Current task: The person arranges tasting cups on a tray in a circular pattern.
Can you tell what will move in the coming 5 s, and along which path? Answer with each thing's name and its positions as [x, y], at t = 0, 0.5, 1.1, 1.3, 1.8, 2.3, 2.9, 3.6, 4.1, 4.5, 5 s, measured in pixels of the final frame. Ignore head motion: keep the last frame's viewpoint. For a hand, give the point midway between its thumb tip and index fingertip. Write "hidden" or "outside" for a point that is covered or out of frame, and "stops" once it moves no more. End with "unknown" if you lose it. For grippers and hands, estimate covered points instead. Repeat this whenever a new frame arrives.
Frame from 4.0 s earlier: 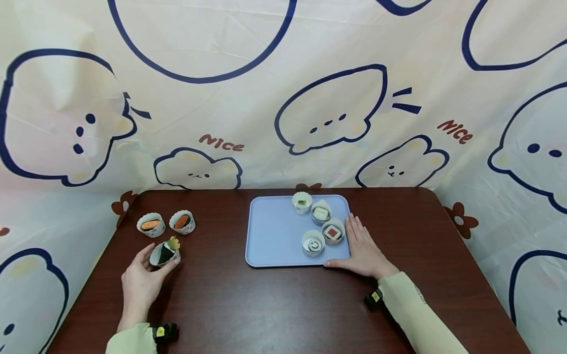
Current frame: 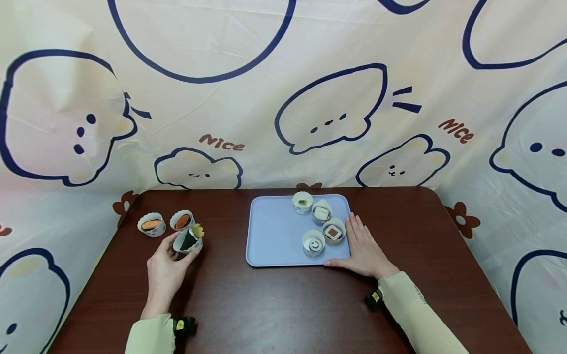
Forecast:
paper cup with seaweed cone hand roll: [188, 241] [199, 239] [211, 239] [215, 239] [226, 236] [242, 235] [256, 235] [271, 235] [281, 238] [284, 241] [286, 241]
left hand: [182, 242] [194, 239] [206, 240] [211, 239] [222, 237] [237, 236] [251, 236] [267, 235] [275, 239] [280, 240] [282, 240]

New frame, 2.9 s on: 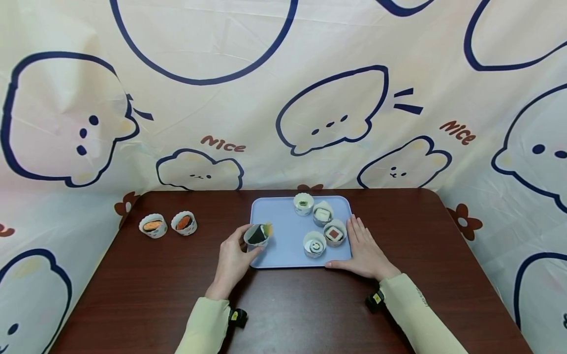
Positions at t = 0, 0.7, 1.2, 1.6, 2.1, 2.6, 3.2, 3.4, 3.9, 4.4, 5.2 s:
paper cup with seaweed cone hand roll: [257, 236] [272, 236] [282, 240] [285, 242] stops
left hand: [252, 237] [268, 237] [276, 240] [281, 241] [283, 242] [284, 243] [283, 242] [284, 243] [281, 241] [273, 238] [254, 231]

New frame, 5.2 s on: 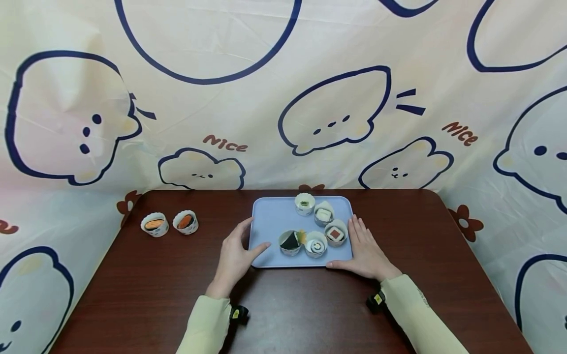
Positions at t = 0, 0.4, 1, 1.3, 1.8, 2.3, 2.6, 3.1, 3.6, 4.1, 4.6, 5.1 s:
left hand: [255, 231] [242, 227] [224, 225] [215, 222] [206, 223] [191, 221] [181, 219] [176, 217] [175, 217] [177, 217] stops

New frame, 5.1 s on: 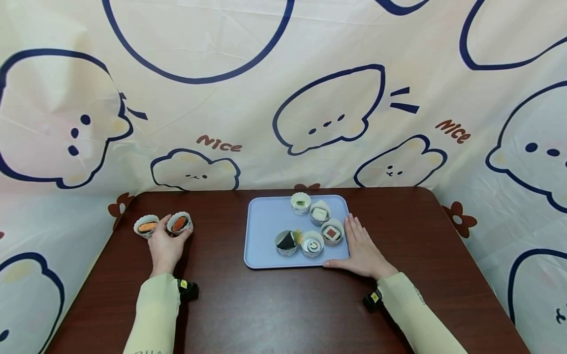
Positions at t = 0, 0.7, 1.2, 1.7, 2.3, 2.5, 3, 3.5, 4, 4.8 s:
paper cup with red-topped sushi: [179, 223] [181, 221] [183, 221] [187, 219] [193, 215] [196, 215] [205, 213] [218, 212] [230, 213] [250, 217]
left hand: [174, 222] [176, 219] [178, 219] [182, 218] [188, 214] [191, 213] [201, 212] [215, 211] [226, 211] [246, 217]

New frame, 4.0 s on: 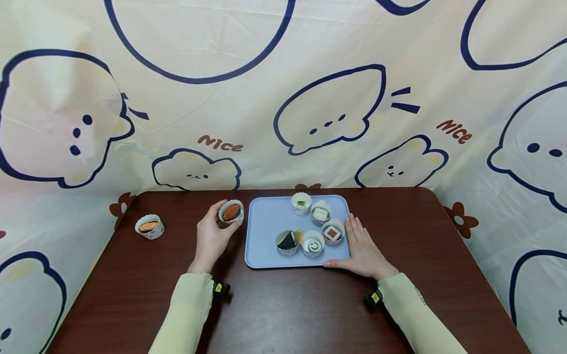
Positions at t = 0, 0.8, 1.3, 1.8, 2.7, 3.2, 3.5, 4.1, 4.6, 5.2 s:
paper cup with red-topped sushi: [231, 212] [250, 217] [257, 222] [262, 224] [269, 228] [272, 227] [272, 228] [274, 226] stops
left hand: [227, 211] [247, 217] [253, 221] [259, 223] [266, 227] stops

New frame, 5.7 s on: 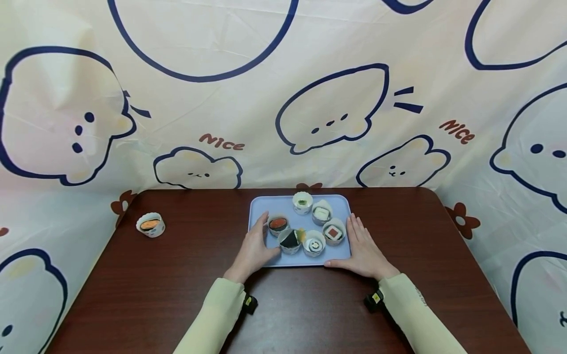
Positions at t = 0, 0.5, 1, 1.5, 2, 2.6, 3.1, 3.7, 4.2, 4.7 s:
left hand: [268, 229] [262, 228] [238, 218] [211, 214] [180, 209] [148, 205] [139, 205] [142, 216] [137, 220] [139, 224]

